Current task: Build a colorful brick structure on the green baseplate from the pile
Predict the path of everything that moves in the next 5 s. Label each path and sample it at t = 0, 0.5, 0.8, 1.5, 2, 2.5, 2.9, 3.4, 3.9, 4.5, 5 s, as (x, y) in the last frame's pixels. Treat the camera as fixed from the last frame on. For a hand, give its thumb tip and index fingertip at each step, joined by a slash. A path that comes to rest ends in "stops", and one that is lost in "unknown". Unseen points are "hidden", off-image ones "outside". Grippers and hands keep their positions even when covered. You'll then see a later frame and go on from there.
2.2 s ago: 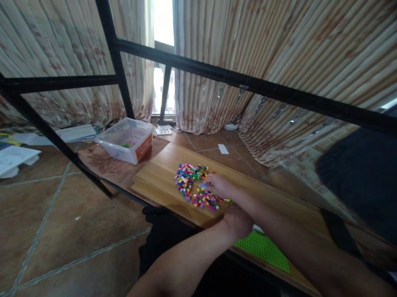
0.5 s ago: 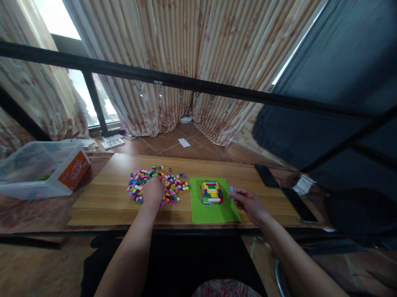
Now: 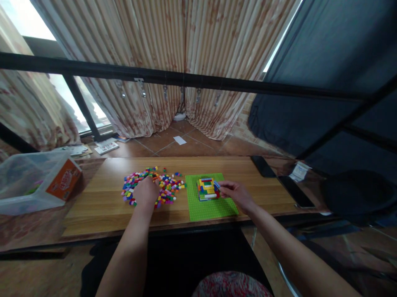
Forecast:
long light blue brick: (218, 186) (210, 187) (209, 187) (210, 186) (210, 187) (209, 190) stops
left hand: (157, 180)/(154, 184) (194, 187)/(197, 188) (200, 188)/(201, 186) (204, 190)/(206, 191) (204, 190)/(205, 191) (202, 189)/(203, 191) (201, 190)/(203, 190) (200, 190)/(201, 191) (200, 188)/(200, 188) (197, 191)/(199, 186) (197, 197)/(203, 190)
right hand: (218, 189)/(216, 185) (213, 191)/(208, 191) (214, 190)/(210, 191) (212, 191)/(212, 191) (212, 189)/(210, 190) (214, 185)/(214, 187) (210, 187)/(212, 188) (210, 186)/(212, 188) (209, 186)/(212, 189) (216, 187)/(218, 194) (224, 187)/(224, 192)

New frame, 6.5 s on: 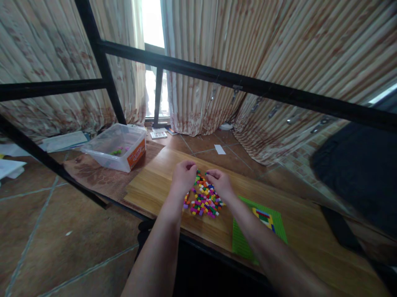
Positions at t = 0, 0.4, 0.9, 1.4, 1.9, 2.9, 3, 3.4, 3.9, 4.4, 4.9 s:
pink brick: hidden hidden hidden hidden hidden (219, 193) (226, 200) (286, 239) (285, 236) (267, 224) (263, 225)
left hand: (197, 168)/(199, 168) (238, 188)/(233, 184) (240, 204)/(236, 194) (200, 188)/(203, 187) (195, 186)/(198, 189) (205, 184)/(205, 191) (210, 186)/(209, 193) (240, 208)/(243, 213) (248, 218)/(250, 223) (249, 220)/(252, 224) (249, 221)/(251, 226)
right hand: (206, 175)/(205, 174) (237, 187)/(236, 184) (239, 199)/(238, 205) (210, 189)/(210, 193) (224, 188)/(219, 188) (220, 194)/(215, 190) (228, 202)/(224, 199) (292, 241)/(285, 234) (292, 239)/(283, 232) (270, 229)/(267, 226) (268, 226)/(268, 224)

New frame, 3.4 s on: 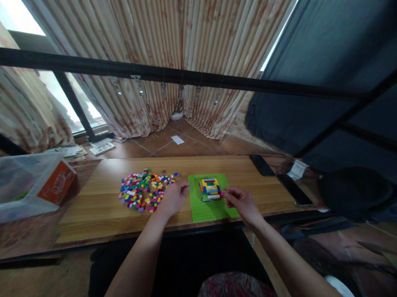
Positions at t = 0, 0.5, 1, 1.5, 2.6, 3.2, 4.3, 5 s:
pink brick: (222, 194) (223, 192) (212, 189) stops
left hand: (188, 188)/(192, 191) (197, 192)/(201, 195) (199, 193)/(203, 195) (199, 195)/(203, 197) (199, 197)/(202, 201) (199, 196)/(202, 199) (201, 192)/(204, 194) (160, 172)/(164, 170)
right hand: (223, 194)/(222, 191) (224, 192)/(221, 190) (214, 192)/(213, 191) (213, 191)/(214, 189) (213, 191)/(215, 189) (222, 187)/(221, 189) (225, 190)/(221, 194) (204, 197)/(200, 199)

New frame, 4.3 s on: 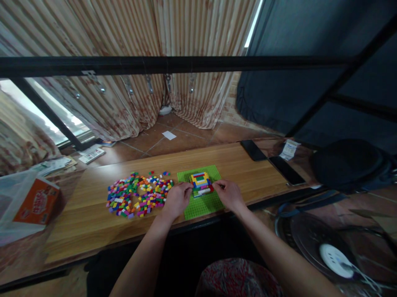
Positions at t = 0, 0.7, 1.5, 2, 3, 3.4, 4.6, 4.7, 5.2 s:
left hand: (190, 189)/(195, 190) (143, 176)/(148, 173) (142, 180)/(148, 178) (156, 182)/(160, 182) (161, 183)/(165, 185) (162, 183)/(165, 185) (152, 204)/(160, 202) (150, 204)/(158, 200) (156, 199)/(161, 197)
right hand: (214, 183)/(212, 188) (193, 195)/(190, 197) (174, 189)/(167, 189) (212, 186)/(209, 184) (211, 185)/(210, 184) (209, 180)/(210, 178) (230, 178)/(229, 180) (232, 179)/(232, 181) (230, 185)/(229, 185)

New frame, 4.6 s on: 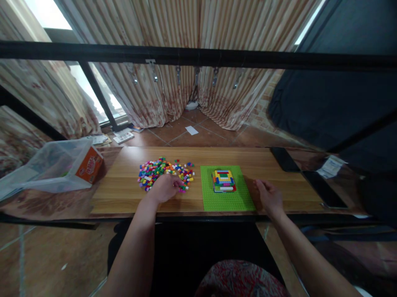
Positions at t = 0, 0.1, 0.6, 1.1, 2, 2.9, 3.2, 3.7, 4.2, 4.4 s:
left hand: (177, 187)/(183, 187) (174, 187)/(181, 186) (180, 184)/(183, 183) (188, 179)/(191, 178) (213, 181)/(217, 181) (208, 179)/(213, 178) (211, 181)/(215, 181) (214, 186)/(218, 185) (215, 188)/(220, 188) (216, 188)/(220, 190)
right hand: (256, 180)/(253, 183) (258, 183)/(256, 185) (253, 188)/(252, 188) stops

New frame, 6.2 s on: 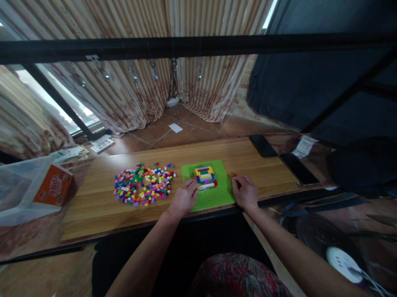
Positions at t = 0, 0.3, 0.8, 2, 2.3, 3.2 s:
left hand: (198, 190)/(202, 189) (199, 188)/(202, 191) (199, 189)/(201, 192) (127, 169)/(128, 163) (125, 169)/(126, 163) (146, 169)/(149, 166)
right hand: (234, 180)/(232, 182) (235, 180)/(233, 182) (235, 180)/(232, 182) (161, 180)/(158, 180) (160, 182)/(158, 180) (219, 183)/(220, 184)

